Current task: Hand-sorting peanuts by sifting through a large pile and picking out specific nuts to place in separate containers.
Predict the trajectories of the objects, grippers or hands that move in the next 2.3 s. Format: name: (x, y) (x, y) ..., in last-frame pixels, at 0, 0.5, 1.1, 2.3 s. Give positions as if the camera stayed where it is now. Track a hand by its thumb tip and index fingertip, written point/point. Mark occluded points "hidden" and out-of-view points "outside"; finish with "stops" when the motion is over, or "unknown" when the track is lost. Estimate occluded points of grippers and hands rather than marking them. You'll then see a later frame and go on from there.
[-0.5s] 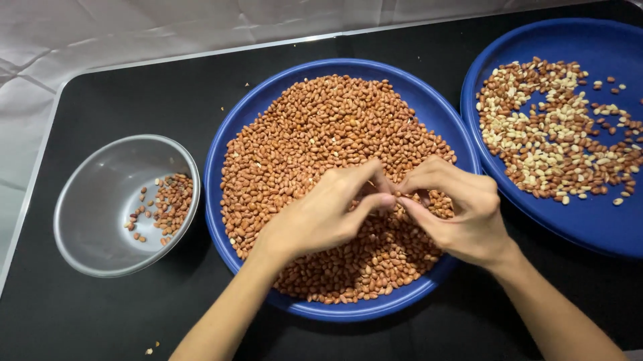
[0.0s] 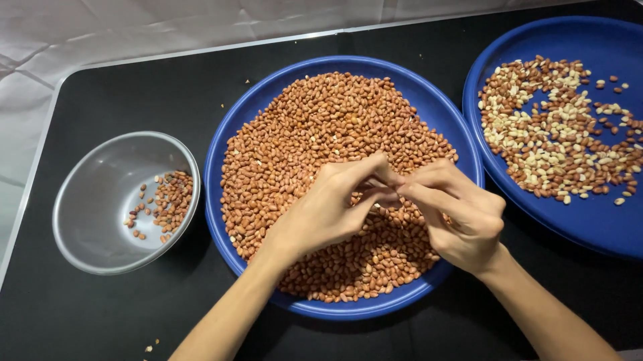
small bunch of red-skinned peanuts: (392, 189) (330, 171) (332, 176) (328, 184)
left hand: (389, 198)/(393, 191) (359, 176)/(364, 173) (348, 180)/(369, 162) (344, 190)/(353, 201)
right hand: (413, 189)/(400, 190) (400, 237)/(395, 235) (388, 253)/(383, 245) (370, 248)/(370, 260)

